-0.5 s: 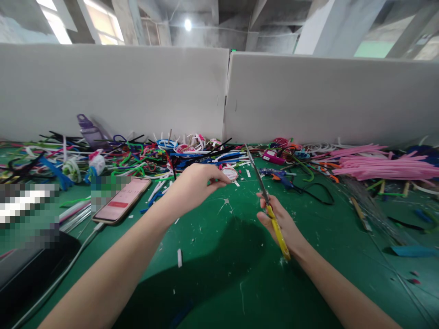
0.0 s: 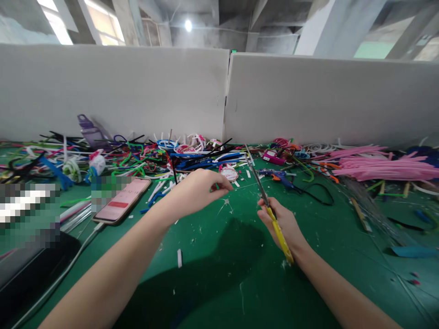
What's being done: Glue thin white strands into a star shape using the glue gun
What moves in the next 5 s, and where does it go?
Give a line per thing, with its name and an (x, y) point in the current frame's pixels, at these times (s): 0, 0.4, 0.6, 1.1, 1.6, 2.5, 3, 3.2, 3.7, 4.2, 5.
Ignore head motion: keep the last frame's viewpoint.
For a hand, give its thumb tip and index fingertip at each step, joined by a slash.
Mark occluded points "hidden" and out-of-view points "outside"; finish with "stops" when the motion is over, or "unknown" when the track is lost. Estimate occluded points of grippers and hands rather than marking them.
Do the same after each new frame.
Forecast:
red and yellow scissors: (270, 211) (273, 216) (266, 213) (253, 194) (238, 199) (247, 204) (278, 214) (287, 215) (301, 219) stops
left hand: (227, 190)/(232, 191) (209, 166)/(213, 166) (222, 183)/(225, 182) (212, 189)/(212, 193) (199, 200)/(200, 204) (192, 199)/(193, 202) (197, 200)/(198, 204) (202, 200)/(203, 205) (206, 199)/(208, 203) (204, 190)/(205, 192) (203, 191)/(207, 193)
right hand: (257, 209)/(260, 207) (258, 207)/(262, 210) (256, 210)/(261, 212) (241, 194)/(253, 208) (227, 201)/(249, 212) (241, 207)/(258, 212) (276, 220)/(282, 217) (286, 221)/(290, 216) (298, 210)/(311, 215) (302, 198)/(307, 204) (247, 181)/(246, 186)

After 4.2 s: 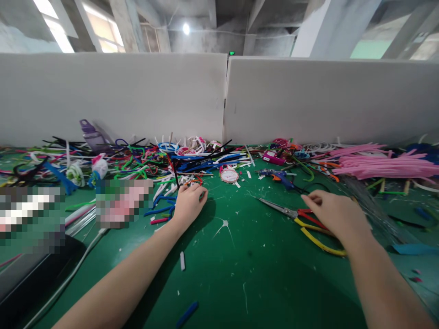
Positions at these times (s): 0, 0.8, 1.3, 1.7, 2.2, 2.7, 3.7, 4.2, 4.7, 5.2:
blue glue gun: (279, 177) (279, 177) (279, 177) (279, 177) (278, 175) (279, 174) (264, 172) (262, 173) (268, 167) (263, 170)
right hand: (302, 197)/(307, 203) (247, 181)/(246, 186) (236, 192)/(235, 195) (248, 189)/(245, 191) (272, 178)/(289, 179) (275, 177)/(293, 174) (264, 183)/(274, 173) (263, 184)/(271, 173) (268, 178)/(278, 170) (265, 182)/(272, 172)

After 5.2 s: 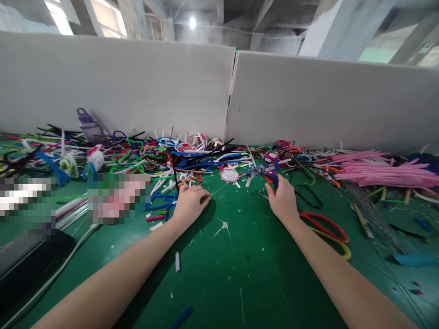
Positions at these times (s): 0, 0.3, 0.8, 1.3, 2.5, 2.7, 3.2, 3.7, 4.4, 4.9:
blue glue gun: (265, 172) (262, 173) (262, 173) (261, 174) (285, 178) (285, 178) (286, 183) stops
thin white strand: (219, 188) (220, 189) (220, 189) (220, 190) (220, 189) (218, 187) (200, 200) (205, 227) (210, 228) (210, 228)
left hand: (208, 196)/(210, 199) (209, 196)/(210, 199) (209, 196)/(211, 199) (209, 196)/(211, 200) (210, 195)/(212, 198) (208, 194)/(210, 196) (188, 211)/(190, 211) (190, 233)/(193, 234) (196, 235)/(197, 236) (195, 235)/(197, 236)
right hand: (268, 184)/(275, 174) (266, 185)/(272, 175) (265, 186)/(270, 176) (265, 185)/(270, 176) (283, 184)/(296, 184) (281, 183)/(295, 183) (261, 199)/(260, 191) (258, 226)/(257, 232) (238, 257)/(240, 251) (237, 264)/(238, 257)

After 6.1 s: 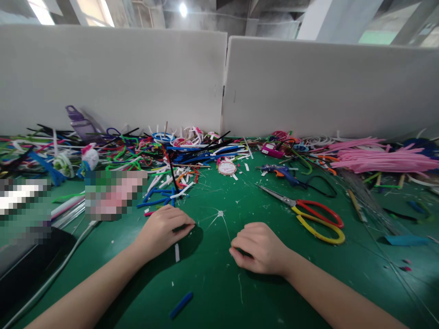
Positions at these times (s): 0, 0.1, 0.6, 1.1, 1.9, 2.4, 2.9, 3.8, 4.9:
blue glue gun: (281, 172) (281, 172) (281, 172) (281, 172) (278, 170) (284, 160) (256, 169) stops
left hand: (192, 225)/(194, 226) (192, 225)/(194, 226) (193, 226)/(196, 223) (187, 199)/(190, 196) (191, 184)/(195, 186) (198, 181)/(198, 184) (203, 182)/(204, 183) stops
right hand: (233, 249)/(237, 252) (233, 249)/(237, 252) (233, 253)/(236, 252) (275, 196)/(271, 197) (272, 171)/(288, 176) (280, 166)/(292, 166) (255, 179)/(264, 171) (256, 178)/(260, 168) (256, 179)/(260, 168)

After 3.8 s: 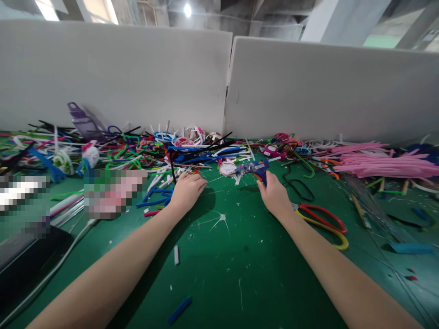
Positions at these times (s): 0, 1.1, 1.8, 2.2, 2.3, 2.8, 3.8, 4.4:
blue glue gun: (256, 169) (256, 168) (287, 171) (289, 176) stops
thin white strand: (217, 179) (217, 180) (219, 181) (220, 179) (222, 177) (229, 174) (213, 214) hidden
left hand: (206, 183)/(206, 185) (207, 183)/(207, 186) (207, 183)/(208, 186) (210, 185)/(211, 186) (212, 184)/(214, 184) (224, 178)/(226, 178) (200, 212)/(207, 212) (206, 220)/(211, 216)
right hand: (258, 181)/(263, 170) (258, 181)/(263, 170) (281, 177)/(294, 180) (263, 176)/(261, 177) (256, 178)/(253, 181) (232, 168)/(229, 172) (240, 231)/(238, 231) (244, 227)/(237, 224)

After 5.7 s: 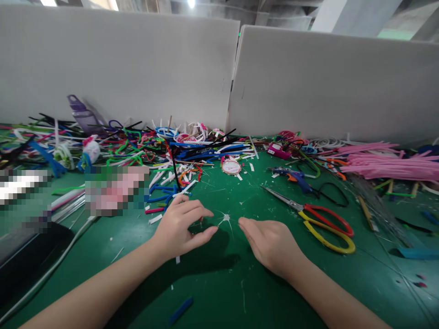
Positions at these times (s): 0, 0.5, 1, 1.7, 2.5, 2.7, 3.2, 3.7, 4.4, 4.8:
blue glue gun: (294, 176) (294, 176) (294, 176) (294, 176) (294, 176) (294, 175) (293, 174) (283, 160) (268, 162) (264, 164)
left hand: (212, 226)/(213, 218) (213, 226)/(213, 219) (213, 226)/(214, 220) (191, 194)/(192, 195) (202, 190)/(199, 194) (201, 189)/(199, 192) (204, 182)/(206, 186) (201, 181)/(207, 178) (204, 182)/(207, 181) (206, 185)/(209, 184)
right hand: (249, 229)/(239, 223) (251, 229)/(239, 223) (243, 228)/(239, 225) (284, 198)/(283, 203) (307, 177)/(313, 176) (294, 175)/(310, 181) (289, 176)/(304, 178) (274, 171)/(292, 164) (265, 176)/(279, 166) (263, 178)/(273, 166)

